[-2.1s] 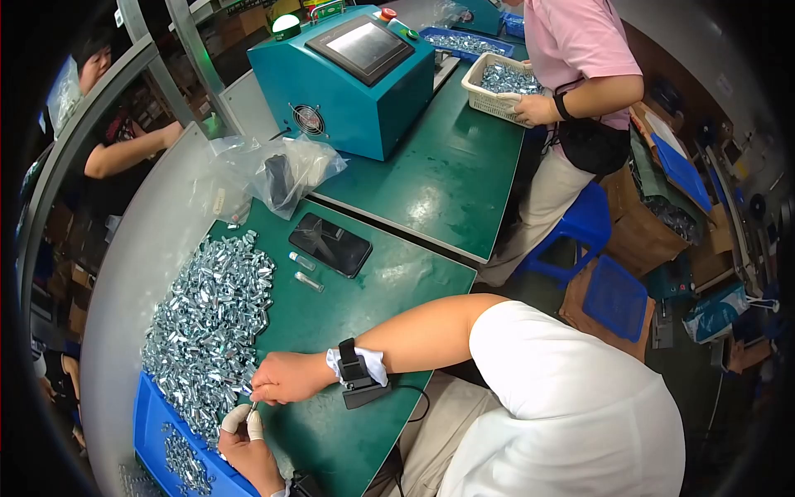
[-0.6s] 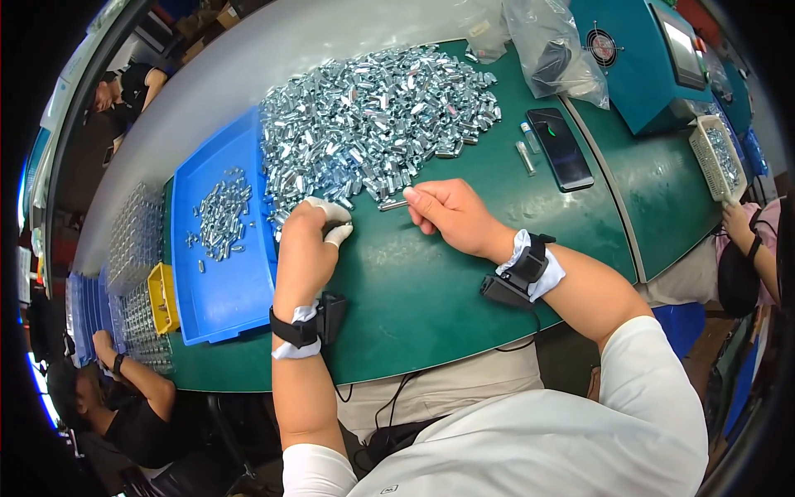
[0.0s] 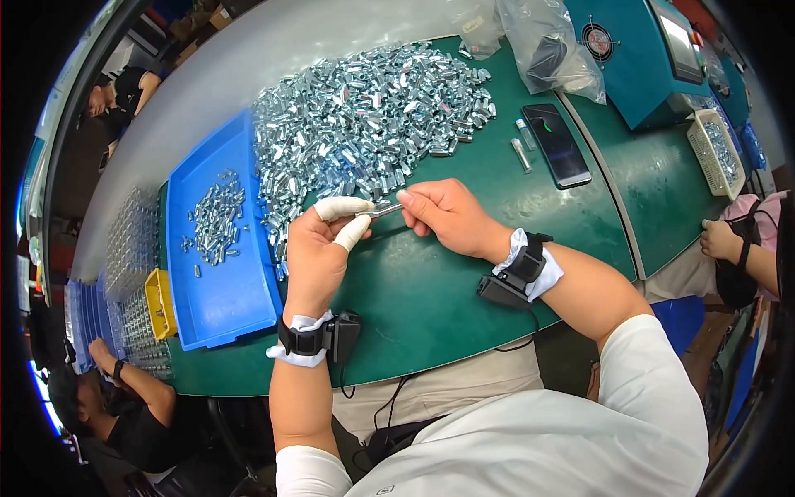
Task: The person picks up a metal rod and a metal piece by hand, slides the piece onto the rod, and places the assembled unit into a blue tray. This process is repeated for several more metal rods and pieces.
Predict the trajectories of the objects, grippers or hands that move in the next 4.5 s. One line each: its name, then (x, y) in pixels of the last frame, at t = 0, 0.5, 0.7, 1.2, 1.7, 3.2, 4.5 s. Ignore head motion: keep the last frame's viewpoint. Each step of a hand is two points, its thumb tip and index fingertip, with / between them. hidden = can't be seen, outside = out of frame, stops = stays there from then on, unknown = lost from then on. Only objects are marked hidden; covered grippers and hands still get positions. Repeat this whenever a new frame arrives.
thin metal rod: (389, 209) (377, 222) (377, 219) (386, 207) (388, 207) (391, 214) (393, 199)
small silver metal piece: hidden hidden hidden hidden (349, 209) (384, 216) hidden
left hand: (365, 219)/(365, 205) (367, 231)/(365, 225) (361, 223)/(357, 217) (340, 218)/(336, 203) (353, 221)/(354, 206) (378, 218)/(376, 209) (309, 203)/(289, 170)
right hand: (401, 197)/(413, 226) (381, 215)/(391, 234) (385, 214)/(398, 233) (399, 198)/(412, 226) (401, 196)/(413, 226) (395, 206)/(409, 229) (407, 190)/(415, 219)

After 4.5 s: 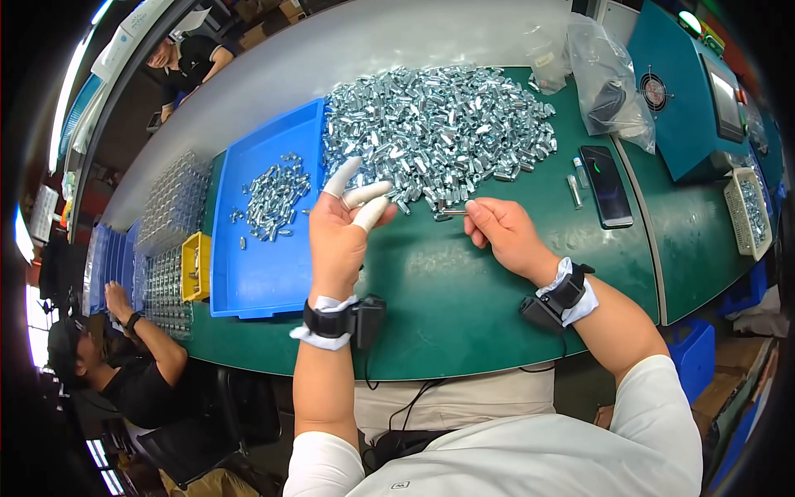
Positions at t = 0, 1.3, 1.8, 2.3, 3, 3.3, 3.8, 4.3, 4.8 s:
small silver metal piece: hidden (404, 217) (420, 213) (430, 221) (435, 225) (434, 222) (452, 228) hidden hidden
left hand: (377, 199)/(360, 165) (399, 227)/(389, 220) (415, 215)/(414, 205) (426, 224)/(425, 215) (434, 230)/(431, 224) (431, 224)/(430, 220) (448, 231)/(445, 225) (399, 204)/(392, 199) (377, 278)/(354, 240)

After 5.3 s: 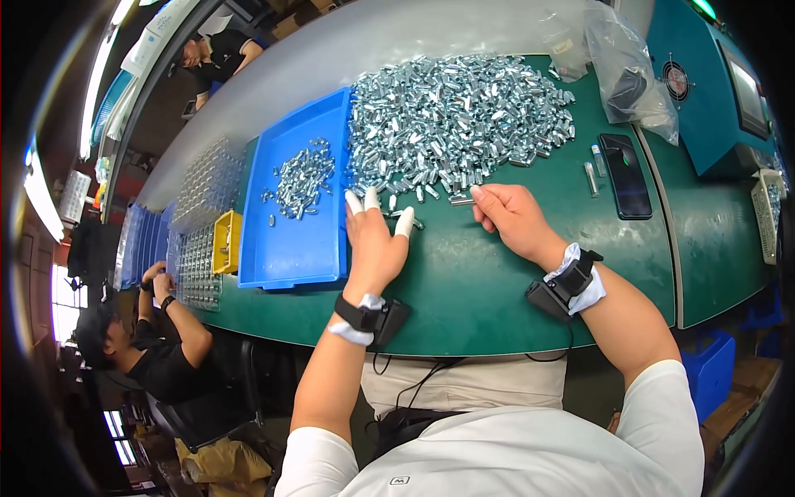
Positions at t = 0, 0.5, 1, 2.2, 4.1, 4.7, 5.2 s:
left hand: (412, 216)/(377, 187) (409, 195)/(378, 177) (404, 217)/(382, 189) (433, 203)/(422, 183) (420, 196)/(421, 190) (439, 214)/(440, 205) (441, 217)/(442, 211)
right hand: (476, 190)/(482, 219) (478, 194)/(484, 224) (476, 193)/(482, 222) (485, 184)/(488, 212) (481, 190)/(485, 219) (475, 200)/(478, 222) (473, 208)/(475, 222)

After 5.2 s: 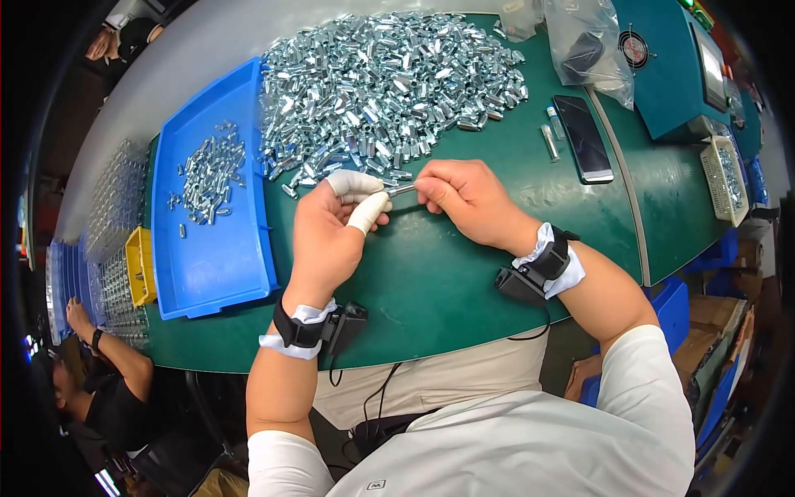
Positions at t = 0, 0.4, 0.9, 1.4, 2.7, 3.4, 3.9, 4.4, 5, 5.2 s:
thin metal rod: (404, 189) (406, 190) (416, 190) (417, 175) (406, 188) (412, 174) (415, 177) (405, 188) (419, 173) (411, 179)
small silver metal piece: hidden hidden hidden hidden (383, 198) (224, 166) hidden hidden hidden hidden
small silver metal piece: hidden hidden hidden hidden hidden hidden (341, 184) (378, 195) hidden hidden
left hand: (382, 199)/(381, 191) (384, 197)/(384, 191) (397, 200)/(396, 194) (259, 161)/(248, 155) (378, 201)/(380, 192) (261, 165)/(255, 159) (342, 200)/(340, 180) (376, 202)/(377, 186) (307, 177)/(297, 169) (265, 181)/(258, 166)
right hand: (420, 184)/(422, 199) (423, 184)/(424, 200) (426, 176)/(433, 207) (437, 158)/(443, 197) (424, 174)/(433, 208) (435, 162)/(438, 198) (432, 165)/(439, 201) (424, 177)/(434, 211) (433, 166)/(440, 202) (428, 169)/(438, 205)

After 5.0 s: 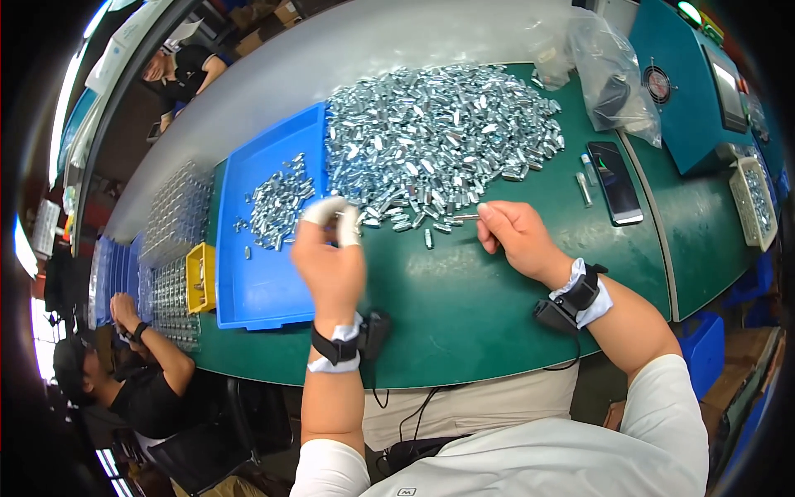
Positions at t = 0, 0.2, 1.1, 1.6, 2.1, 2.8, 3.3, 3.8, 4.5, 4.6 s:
thin metal rod: (466, 217) (458, 223) (463, 230) (441, 243) (462, 247) (459, 219) (462, 223) (456, 232) (459, 235) (464, 234)
small silver metal piece: hidden hidden (437, 236) (424, 249) (453, 250) hidden hidden hidden hidden hidden
small silver metal piece: hidden hidden hidden hidden hidden hidden (437, 228) (439, 237) (443, 241) (448, 240)
left hand: (368, 217)/(360, 209) (329, 217)/(324, 203) (425, 244)/(423, 235) (433, 254)/(433, 243) (458, 253)/(457, 245) (376, 235)/(372, 218) (432, 232)/(435, 223) (438, 241)/(437, 229) (444, 247)/(442, 237) (448, 243)/(443, 233)
right hand: (477, 212)/(483, 243) (473, 214)/(481, 246) (475, 220)/(485, 249) (460, 231)/(472, 258) (470, 236)/(482, 260) (479, 208)/(485, 240) (479, 214)/(484, 244) (469, 223)/(478, 250) (474, 225)/(480, 250) (476, 227)/(481, 251)

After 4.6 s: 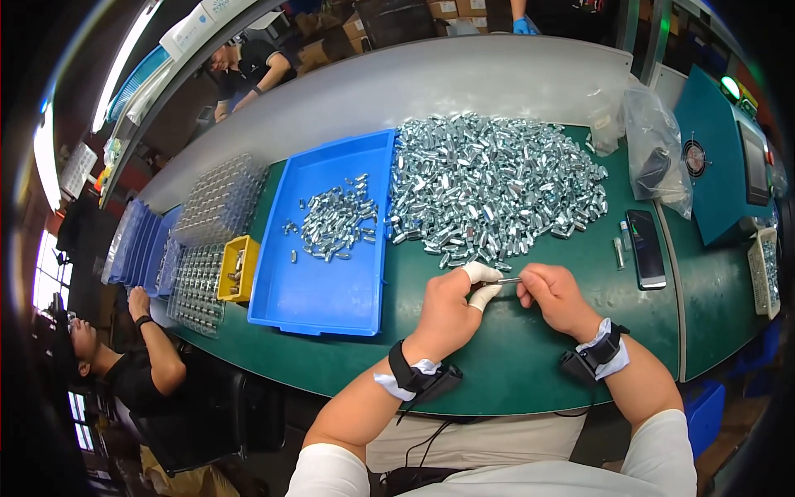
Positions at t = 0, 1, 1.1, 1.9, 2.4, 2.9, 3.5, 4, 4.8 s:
thin metal rod: (511, 280) (505, 270) (505, 273) (500, 281) (498, 279) (511, 263) (508, 278) (506, 274) (506, 286)
left hand: (496, 285)/(494, 275) (440, 263)/(436, 246) (443, 266)/(441, 248) (480, 294)/(481, 283) (481, 288)/(479, 276) (396, 229)/(391, 225) (457, 275)/(457, 262) (489, 288)/(492, 276) (492, 290)/(496, 288)

